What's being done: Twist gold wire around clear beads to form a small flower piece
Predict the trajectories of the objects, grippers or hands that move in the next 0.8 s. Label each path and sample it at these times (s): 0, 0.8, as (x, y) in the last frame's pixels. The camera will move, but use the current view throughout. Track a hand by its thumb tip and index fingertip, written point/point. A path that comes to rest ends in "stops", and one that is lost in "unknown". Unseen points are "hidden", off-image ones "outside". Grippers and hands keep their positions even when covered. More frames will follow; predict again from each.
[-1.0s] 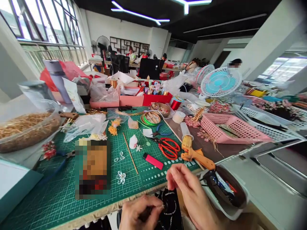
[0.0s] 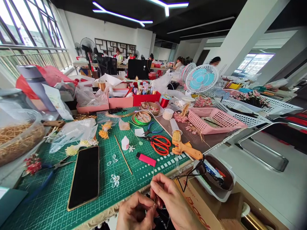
gold wire piece with clear beads: (155, 204) (160, 208)
left hand: (153, 204)/(152, 206) (153, 209)/(158, 212)
right hand: (150, 178)/(152, 187) (163, 197)/(167, 201)

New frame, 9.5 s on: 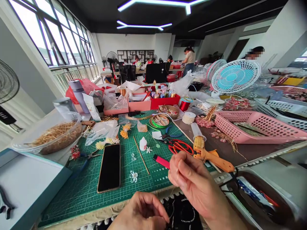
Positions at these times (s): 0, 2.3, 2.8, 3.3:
gold wire piece with clear beads: (169, 224) hidden hidden (146, 194)

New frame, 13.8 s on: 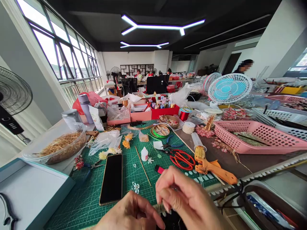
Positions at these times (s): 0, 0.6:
gold wire piece with clear beads: (162, 212) (151, 200)
left hand: (157, 226)/(156, 223) (144, 199)/(146, 197)
right hand: (161, 183)/(164, 201) (158, 209)/(153, 204)

